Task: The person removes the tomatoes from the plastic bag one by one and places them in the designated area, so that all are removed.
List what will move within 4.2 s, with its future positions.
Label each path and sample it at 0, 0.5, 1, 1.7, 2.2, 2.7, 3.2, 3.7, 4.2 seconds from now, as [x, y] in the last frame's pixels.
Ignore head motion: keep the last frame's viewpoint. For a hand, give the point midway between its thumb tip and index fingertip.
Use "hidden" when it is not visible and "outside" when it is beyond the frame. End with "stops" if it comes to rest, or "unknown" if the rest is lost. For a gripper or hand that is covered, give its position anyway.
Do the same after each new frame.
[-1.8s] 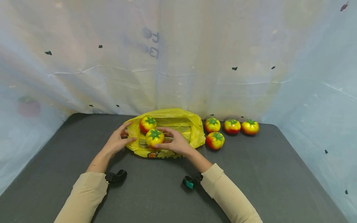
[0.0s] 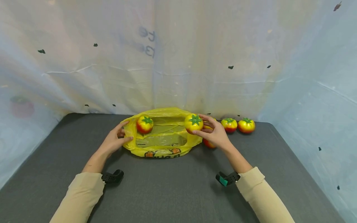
yellow-red tomato: [194, 123] [206, 121] [215, 121] [227, 128] [230, 135] [230, 139] stops
right hand: [194, 124] [207, 121] [216, 121] [228, 127] [231, 134] [232, 138] [232, 140] [230, 138] [231, 127]

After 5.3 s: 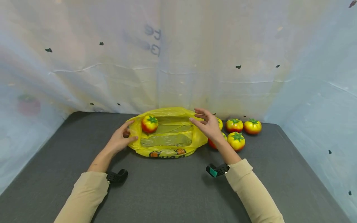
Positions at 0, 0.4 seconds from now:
right hand: [191, 114] [182, 117]

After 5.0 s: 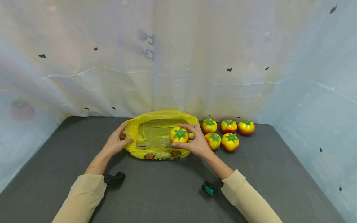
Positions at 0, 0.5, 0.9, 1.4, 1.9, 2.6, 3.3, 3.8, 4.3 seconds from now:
yellow-red tomato: [179, 136] [187, 136] [195, 135] [205, 135] [216, 133] [237, 132] [250, 134] [251, 138] [249, 141]
right hand: [173, 135] [182, 135] [191, 134] [201, 133] [211, 131] [234, 128] [248, 129] [250, 133] [247, 136]

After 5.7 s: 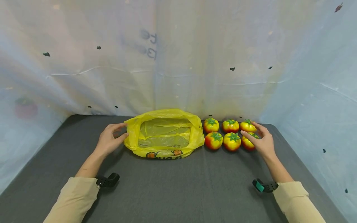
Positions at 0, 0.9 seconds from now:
right hand: [246, 127] [219, 124]

